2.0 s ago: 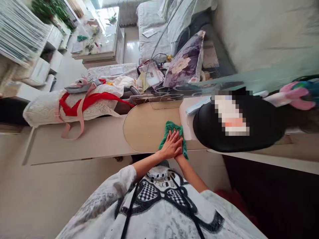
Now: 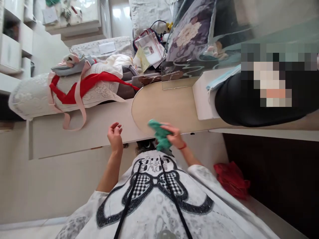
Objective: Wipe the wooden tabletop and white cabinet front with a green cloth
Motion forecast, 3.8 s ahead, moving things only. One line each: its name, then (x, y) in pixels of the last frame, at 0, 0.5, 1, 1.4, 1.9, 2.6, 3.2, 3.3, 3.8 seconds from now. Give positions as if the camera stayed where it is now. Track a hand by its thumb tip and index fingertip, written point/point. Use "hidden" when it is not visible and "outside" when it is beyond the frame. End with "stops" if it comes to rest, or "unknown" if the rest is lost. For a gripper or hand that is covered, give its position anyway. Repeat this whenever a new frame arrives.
green cloth: (160, 135) (159, 143) (229, 132) (151, 135) (184, 108) (147, 102) (186, 109) (163, 113) (192, 120)
left hand: (119, 127)/(118, 124) (134, 129)/(130, 124) (141, 130)/(140, 129) (141, 129)/(138, 124) (144, 128)/(137, 124) (143, 130)/(141, 132) (136, 134)/(136, 133) (131, 137)/(131, 137) (136, 136)/(137, 136)
right hand: (167, 135)/(158, 127) (167, 141)/(156, 135) (234, 114)/(233, 113) (152, 141)/(148, 133) (180, 104)/(188, 95) (143, 108)/(137, 102) (179, 113)/(179, 101) (160, 118)/(156, 108) (188, 128)/(187, 116)

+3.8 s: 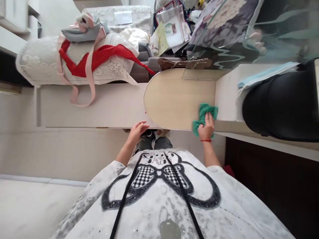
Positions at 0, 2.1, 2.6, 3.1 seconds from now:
green cloth: (205, 118) (118, 109) hidden hidden
red card: hidden (102, 119) (175, 107) (173, 107)
left hand: (144, 123)/(144, 123) (96, 115)/(100, 117) (172, 108)/(173, 105) (101, 104)/(91, 94)
right hand: (199, 125)/(200, 112) (114, 108)/(112, 105) unknown

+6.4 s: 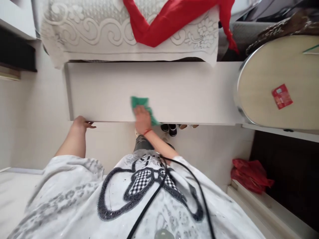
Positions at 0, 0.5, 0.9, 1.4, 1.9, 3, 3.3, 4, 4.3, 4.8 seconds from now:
green cloth: (142, 109) (115, 110) (94, 112) (88, 80) (68, 64) (158, 112) (85, 113) (221, 117) (190, 112) (178, 113)
left hand: (88, 114)/(91, 114) (91, 117)/(90, 116) (75, 123)/(78, 123) (83, 136)/(84, 134) (74, 141)/(73, 139) (93, 137)/(95, 135) (103, 143)/(103, 141) (144, 134)/(145, 133) (141, 137)/(142, 137) (133, 134)/(136, 134)

